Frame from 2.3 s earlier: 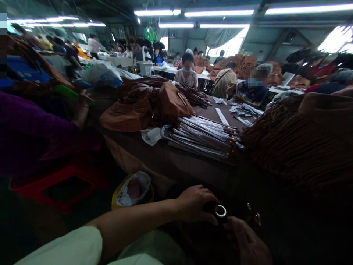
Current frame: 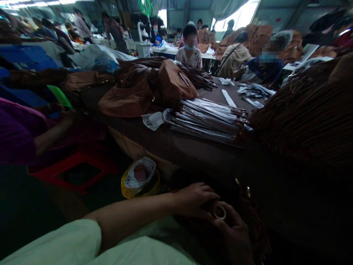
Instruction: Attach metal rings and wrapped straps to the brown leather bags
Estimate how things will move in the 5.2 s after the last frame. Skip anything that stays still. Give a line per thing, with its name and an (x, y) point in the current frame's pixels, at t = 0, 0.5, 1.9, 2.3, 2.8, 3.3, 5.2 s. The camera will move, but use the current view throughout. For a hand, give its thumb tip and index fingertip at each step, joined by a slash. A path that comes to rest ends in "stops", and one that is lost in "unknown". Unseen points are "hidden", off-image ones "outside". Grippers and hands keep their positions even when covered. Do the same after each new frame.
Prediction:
brown fringed leather bag: (221, 225) (220, 224) (219, 223) (220, 222) (220, 223) (216, 222) (187, 170)
gold metal ring: (220, 212) (220, 209) (223, 207) (221, 205) (221, 204) (220, 199) hidden
left hand: (218, 227)/(223, 200) (215, 224)/(221, 197) (217, 228)/(220, 201) (219, 229)/(219, 200) (218, 228)/(217, 202) (219, 224)/(221, 196) (206, 186)/(213, 180)
right hand: (214, 217)/(217, 205) (216, 211)/(219, 202) (220, 207)/(219, 201) (222, 210)/(225, 199) (219, 206)/(218, 200) (216, 203)/(218, 195) (193, 133)/(195, 137)

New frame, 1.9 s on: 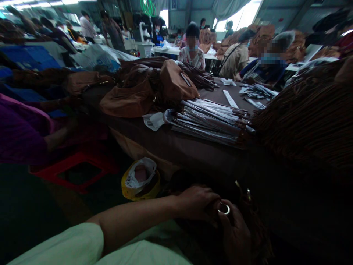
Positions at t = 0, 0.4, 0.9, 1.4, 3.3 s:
brown fringed leather bag: (221, 226) (221, 225) (222, 225) (217, 224) (188, 171)
gold metal ring: (224, 209) (223, 207) (222, 206) (221, 201) hidden
left hand: (219, 231)/(221, 202) (221, 232)/(221, 202) (220, 231)/(218, 204) (220, 227)/(222, 198) (207, 187)/(215, 182)
right hand: (221, 209)/(220, 203) (223, 212)/(227, 201) (220, 208)/(219, 202) (217, 205)/(219, 197) (194, 134)/(196, 138)

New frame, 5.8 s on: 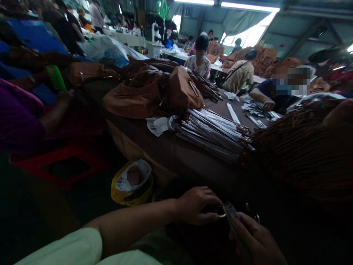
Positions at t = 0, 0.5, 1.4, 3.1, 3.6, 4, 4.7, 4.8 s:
brown fringed leather bag: (210, 236) (206, 235) (203, 234) (198, 214) (209, 234) (208, 234) (206, 232) (205, 232)
gold metal ring: (222, 211) (218, 208) (215, 204) (223, 206) (224, 208) (224, 210) (220, 211) (220, 210)
plastic-wrapped brown strap: (237, 232) (231, 229) (224, 236) (236, 238) (237, 249) (232, 249) (229, 248) (229, 248)
left hand: (221, 223)/(227, 209) (218, 216)/(222, 205) (213, 210)/(218, 205) (232, 247)/(233, 257) (224, 222)/(229, 199) (222, 219)/(230, 207) (219, 216)/(227, 210) (219, 216)/(227, 209)
right hand: (231, 216)/(229, 228) (224, 209)/(220, 217) (218, 219)/(216, 225) (238, 226)/(231, 220) (235, 233)/(226, 231) (226, 231)/(219, 228) (221, 225)/(221, 237) (220, 225)/(220, 236)

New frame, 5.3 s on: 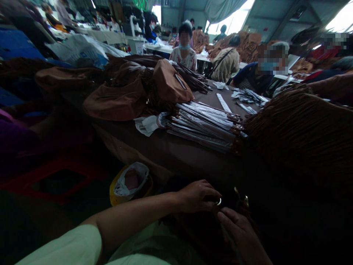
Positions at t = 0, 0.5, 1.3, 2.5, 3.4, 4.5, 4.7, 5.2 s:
brown fringed leather bag: (204, 225) (203, 223) (203, 226) (207, 235) (211, 242) (207, 237) stops
gold metal ring: (217, 201) (218, 199) (217, 204) (211, 223) (210, 230) hidden hidden (214, 222)
plastic-wrapped brown strap: (228, 236) (228, 234) (231, 237) (227, 254) (227, 243) (227, 238) (226, 242) (236, 255)
left hand: (218, 209)/(224, 199) (218, 209)/(223, 197) (219, 223)/(224, 202) (215, 240)/(217, 226) (216, 226)/(205, 225) (223, 199)/(218, 208) (221, 207)/(211, 210) (223, 219)/(213, 221)
right hand: (216, 211)/(217, 224) (218, 208)/(218, 221) (220, 211)/(219, 220) (218, 234)/(215, 238) (217, 221)/(219, 238) (224, 219)/(223, 236) (217, 221)/(219, 238) (224, 235)/(226, 244)

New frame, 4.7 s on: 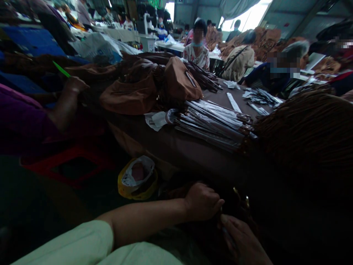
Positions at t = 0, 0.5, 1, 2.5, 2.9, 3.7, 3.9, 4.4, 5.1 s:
brown fringed leather bag: (210, 228) (210, 230) (209, 232) (208, 232) (207, 235) (205, 226) (205, 224) (206, 228) (200, 226)
gold metal ring: hidden (217, 216) (217, 222) hidden (210, 225) hidden hidden hidden (209, 207)
plastic-wrapped brown strap: (227, 236) (237, 248) (239, 252) (238, 247) (231, 249) (229, 231) (227, 228) (226, 235) (224, 229)
left hand: (224, 203)/(214, 205) (227, 213)/(216, 216) (227, 218)/(219, 222) (220, 207)/(211, 211) (220, 221)/(211, 222) (222, 191)/(216, 202) (222, 191)/(216, 202) (221, 204)/(211, 207) (221, 195)/(209, 208)
right hand: (220, 215)/(220, 232) (226, 228)/(228, 237) (229, 229)/(230, 241) (218, 211)/(223, 226) (220, 220)/(222, 232) (226, 208)/(222, 222) (222, 208)/(220, 223) (217, 228)/(221, 229) (221, 212)/(219, 212)

